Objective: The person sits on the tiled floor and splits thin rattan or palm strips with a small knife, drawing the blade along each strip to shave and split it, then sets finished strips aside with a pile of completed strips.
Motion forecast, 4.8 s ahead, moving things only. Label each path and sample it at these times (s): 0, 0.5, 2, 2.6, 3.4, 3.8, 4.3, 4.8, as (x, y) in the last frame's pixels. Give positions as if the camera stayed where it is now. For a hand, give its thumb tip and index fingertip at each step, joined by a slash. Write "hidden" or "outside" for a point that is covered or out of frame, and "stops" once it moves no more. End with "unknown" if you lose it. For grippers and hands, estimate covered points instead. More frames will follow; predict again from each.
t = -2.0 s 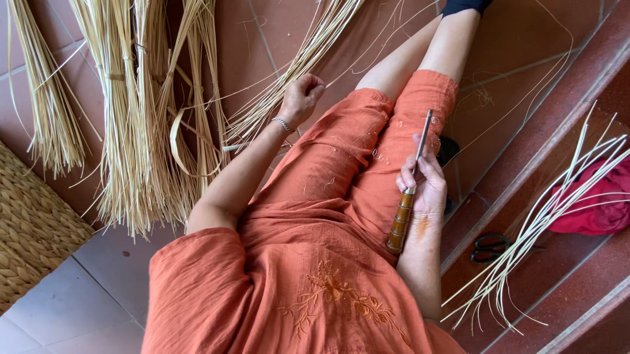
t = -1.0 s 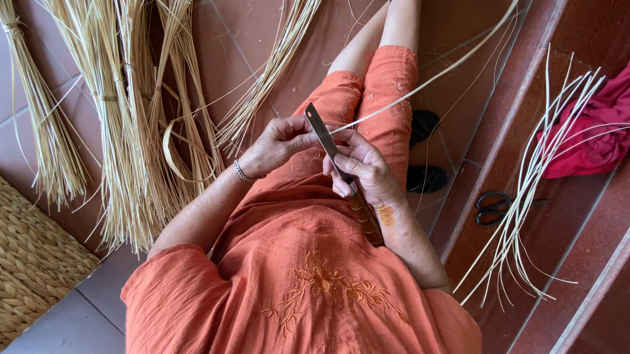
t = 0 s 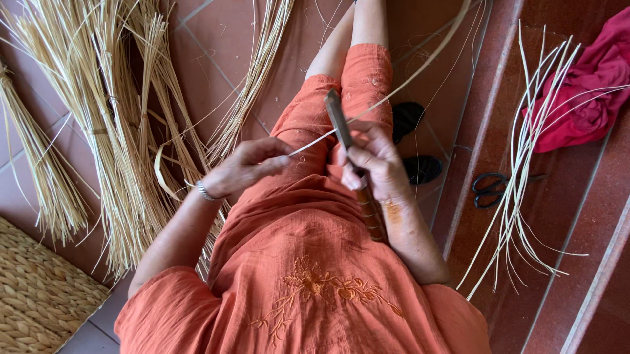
small knife with wooden handle: (357, 172) (379, 168) (355, 165) (417, 149) (339, 176) (353, 169) (380, 162) (397, 158)
thin pale rattan strip: (379, 102) (370, 117) (324, 119) (364, 99) (378, 99) (386, 104) (389, 108) (365, 117)
left hand: (285, 164)/(294, 157) (271, 164)/(279, 164) (301, 133)/(313, 111) (264, 141)/(268, 139) (295, 147)/(300, 144) (283, 154)/(288, 152) (258, 160)/(264, 157) (223, 161)/(230, 155)
right hand: (354, 151)/(348, 126) (380, 144)/(373, 119) (354, 139)/(345, 114) (433, 119)/(431, 83) (328, 151)/(318, 130) (352, 144)/(341, 123) (381, 137)/(374, 114) (401, 133)/(395, 108)

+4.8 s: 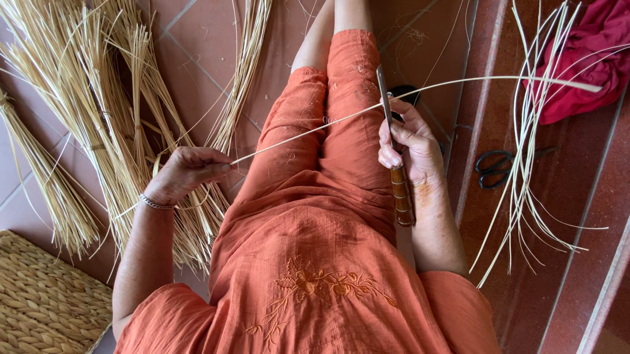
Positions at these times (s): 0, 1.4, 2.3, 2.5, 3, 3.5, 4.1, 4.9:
small knife with wooden handle: (395, 151) (450, 140) (347, 149) (362, 145) (389, 142) (341, 169) (369, 157) (434, 141)
thin pale rattan strip: (359, 113) hidden (307, 100) (320, 99) (342, 107) (403, 78) (391, 96) (341, 116)
left hand: (225, 171)/(232, 164) (100, 124)/(99, 125) (274, 109)/(280, 108) (281, 125)/(290, 132) (290, 137)/(296, 139) (307, 137)/(309, 129) (287, 141)/(288, 139) (247, 146)/(248, 147)
right hand: (397, 126)/(388, 101) (470, 116)/(463, 80) (342, 124)/(334, 90) (357, 122)/(353, 88) (398, 121)/(393, 78) (333, 146)/(325, 123) (370, 132)/(360, 109) (453, 112)/(444, 92)

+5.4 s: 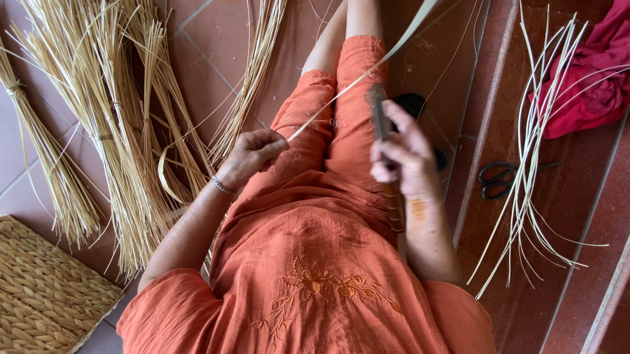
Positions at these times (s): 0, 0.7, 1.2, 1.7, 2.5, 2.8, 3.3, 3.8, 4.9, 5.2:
small knife with wooden handle: (389, 164) (375, 166) (413, 172) (518, 243) (511, 262) (497, 209) (407, 130) (410, 122) (359, 128) (375, 124)
thin pale rattan strip: (337, 96) (340, 128) (446, 145) (560, 183) (516, 190) hidden hidden hidden hidden hidden
thin pale rattan strip: hidden hidden hidden hidden hidden hidden hidden (248, 21) (371, 46) (379, 57)
left hand: (282, 145)/(287, 147) (288, 154)/(289, 151) (310, 129)/(317, 107) (307, 133)/(313, 127) (300, 111)/(302, 109) (270, 79)/(269, 74) (255, 72)/(245, 67) (241, 45)/(242, 44) (264, 148)/(269, 149) (250, 150)/(257, 148)
right hand: (389, 145)/(387, 107) (370, 143)/(369, 126) (420, 153)/(415, 133) (557, 238)/(558, 233) (541, 247)/(539, 245) (523, 186)/(517, 172) (412, 104)/(396, 87) (413, 94)/(399, 80) (353, 102)/(344, 64) (374, 100)/(366, 55)

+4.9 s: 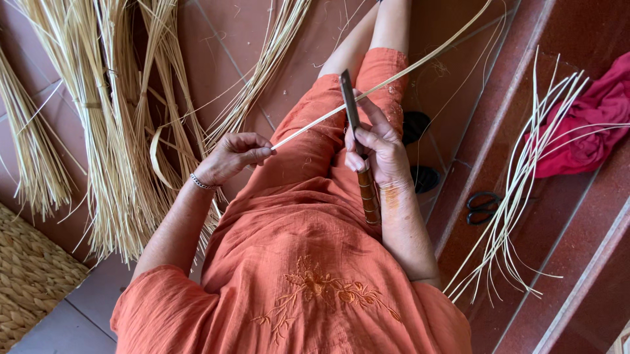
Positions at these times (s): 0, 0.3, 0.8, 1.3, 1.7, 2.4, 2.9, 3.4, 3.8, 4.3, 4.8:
small knife with wooden handle: (361, 154) (376, 154) (356, 172) (385, 164) (361, 180) (417, 164) (372, 179) (389, 178) (434, 173) (462, 174) (464, 176)
thin pale rattan strip: (384, 84) (389, 95) (407, 98) (396, 109) (389, 116) (351, 122) (330, 122) (332, 134) (377, 131) (389, 131) (424, 130)
left hand: (268, 152)/(272, 153) (256, 153)/(262, 151) (294, 142)/(297, 141) (271, 141)/(276, 140) (303, 144)/(305, 141) (265, 136)/(269, 135) (311, 129)/(315, 124) (310, 142)/(309, 125) (261, 148)/(259, 148) (264, 142)/(262, 144) (255, 109)/(252, 98)
right hand: (361, 131)/(358, 95) (380, 134)/(379, 93) (354, 154)/(349, 121) (390, 144)/(391, 110) (361, 158)/(357, 127) (434, 142)/(439, 113) (374, 157)/(372, 125) (399, 155)/(401, 127) (456, 155)/(463, 130) (487, 157)/(497, 135) (490, 155)/(496, 139)

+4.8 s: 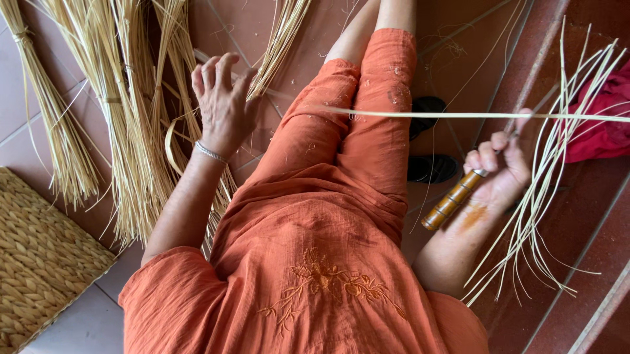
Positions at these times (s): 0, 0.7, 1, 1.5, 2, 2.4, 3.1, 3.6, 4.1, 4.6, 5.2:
small knife with wooden handle: (487, 164) (409, 159) (386, 162) (390, 174) (390, 173) (516, 242) (496, 254) (469, 172) (425, 129) (407, 129) (357, 125)
thin pale rattan strip: (443, 115) (354, 82) (351, 87) (293, 23) (362, 92) (578, 200) (534, 199) hidden hidden hidden hidden
thin pale rattan strip: hidden hidden hidden hidden hidden hidden hidden hidden hidden (272, 8) outside
left hand: (260, 96)/(257, 85) (321, 65)/(331, 56) (326, 70)/(334, 57) outside (361, 90)/(367, 84) (331, 99)/(336, 98) (268, 61)/(271, 58) (239, 58)/(239, 53) (249, 46)/(249, 47) (247, 48)/(250, 47) (303, 96)/(311, 94)
right hand: (518, 140)/(526, 122) (427, 135)/(424, 104) (393, 139)/(389, 103) (394, 157)/(383, 114) (403, 154)/(406, 121) (547, 236)/(576, 217) (534, 234)/(530, 234) (486, 153)/(478, 128) (436, 97)/(421, 79) (414, 98)/(400, 77) (346, 97)/(334, 60)

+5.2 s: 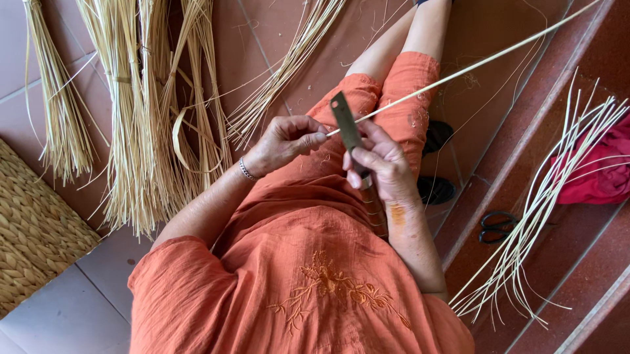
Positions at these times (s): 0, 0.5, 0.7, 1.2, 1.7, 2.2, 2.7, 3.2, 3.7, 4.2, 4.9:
small knife with wooden handle: (361, 172) (395, 162) (357, 179) (347, 183) (348, 182) (351, 172) (365, 166) (364, 163) (393, 145) (344, 170) (402, 150)
thin pale rattan strip: (458, 74) (440, 77) (422, 86) (411, 70) (414, 73) (410, 74) (415, 81) (412, 83) (415, 89) (421, 68) (424, 92)
left hand: (320, 139)/(326, 136) (296, 152)/(299, 151) (313, 147)/(315, 144) (314, 151)/(319, 149) (315, 159)/(317, 161) (313, 158)/(315, 159) (306, 162)/(308, 166) (299, 164)/(303, 167) (289, 170)/(291, 175) (319, 144)/(324, 131) (280, 156)/(283, 158)
right hand: (356, 150)/(350, 117) (401, 133)/(397, 105) (350, 158)/(342, 140) (336, 161)/(332, 145) (337, 160)/(336, 147) (342, 152)/(343, 140) (354, 140)/(356, 132) (355, 137)/(357, 128) (390, 117)/(395, 109) (333, 150)/(334, 134) (405, 126)/(403, 106)

